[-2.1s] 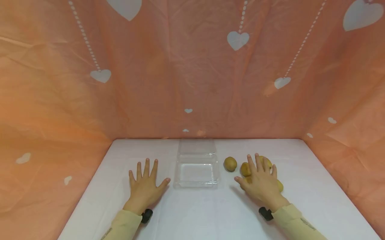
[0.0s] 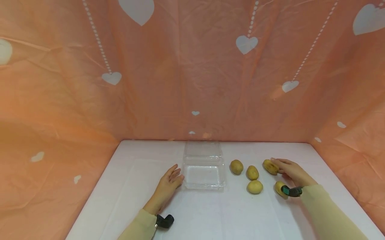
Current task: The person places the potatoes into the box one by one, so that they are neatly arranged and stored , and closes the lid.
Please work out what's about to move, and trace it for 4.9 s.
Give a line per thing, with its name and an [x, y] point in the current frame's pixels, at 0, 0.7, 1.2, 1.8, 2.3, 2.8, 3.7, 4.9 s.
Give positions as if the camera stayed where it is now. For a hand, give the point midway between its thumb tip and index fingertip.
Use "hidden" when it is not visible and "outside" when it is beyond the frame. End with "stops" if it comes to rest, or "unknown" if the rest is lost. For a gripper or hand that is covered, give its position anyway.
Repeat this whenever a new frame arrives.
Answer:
yellow potato: [270, 167] [269, 167] [269, 167] [264, 158] [241, 155] [214, 159] [195, 170] [191, 170]
right hand: [272, 162] [269, 164] [267, 167] [263, 157] [239, 154] [211, 158] [193, 169] [192, 171]

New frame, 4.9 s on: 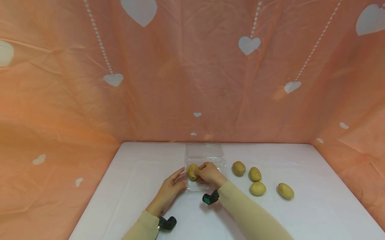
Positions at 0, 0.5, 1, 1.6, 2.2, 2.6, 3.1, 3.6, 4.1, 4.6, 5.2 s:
round brownish potato: [239, 169] [239, 169] [239, 169] [239, 169] [239, 169] [239, 169] [239, 169] [239, 161] [227, 158] [211, 165] [206, 170]
right hand: [194, 173] [195, 173] [210, 162] [233, 161] [236, 165] [235, 168] [235, 168] [235, 161] [223, 159] [206, 164] [202, 170]

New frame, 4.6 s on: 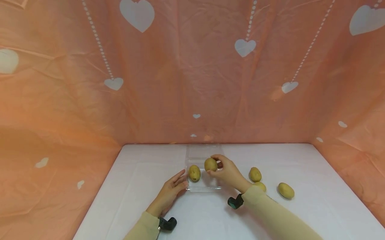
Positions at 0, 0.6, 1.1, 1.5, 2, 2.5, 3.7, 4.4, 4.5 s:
round brownish potato: [211, 165] [206, 171] stops
right hand: [207, 165] [202, 171] [202, 172] [202, 173] [202, 172] [209, 164] [250, 169] [250, 172] [250, 172]

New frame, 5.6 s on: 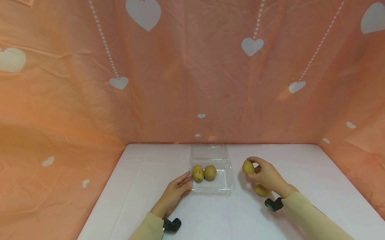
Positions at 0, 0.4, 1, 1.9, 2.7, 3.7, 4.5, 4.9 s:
yellow potato: [248, 168] [238, 167] [224, 167] [221, 170] stops
right hand: [244, 168] [233, 167] [220, 167] [216, 169] [217, 171] [248, 171] [256, 187] [258, 187]

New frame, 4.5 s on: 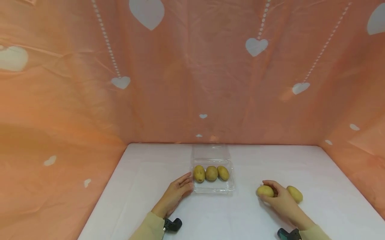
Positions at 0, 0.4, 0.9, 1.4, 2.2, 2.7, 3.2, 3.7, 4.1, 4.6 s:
pale yellow potato: [265, 192] [265, 192] [264, 190] [260, 186] [243, 173] [223, 173] [209, 177] [203, 181] [202, 182] [201, 184]
right hand: [258, 188] [260, 189] [258, 187] [255, 181] [239, 169] [219, 172] [204, 176] [199, 179] [198, 181] [202, 183]

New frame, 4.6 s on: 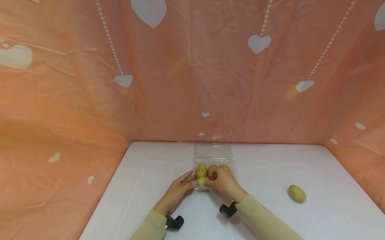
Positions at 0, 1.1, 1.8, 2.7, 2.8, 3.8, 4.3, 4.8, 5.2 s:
oblong yellow potato: [297, 193] [297, 193] [297, 193] [297, 193] [297, 193] [296, 194] [296, 192] [283, 183] [272, 179]
right hand: [204, 181] [223, 169] [262, 173] [290, 184] [290, 185] [291, 192] [291, 191] [280, 183] [268, 179]

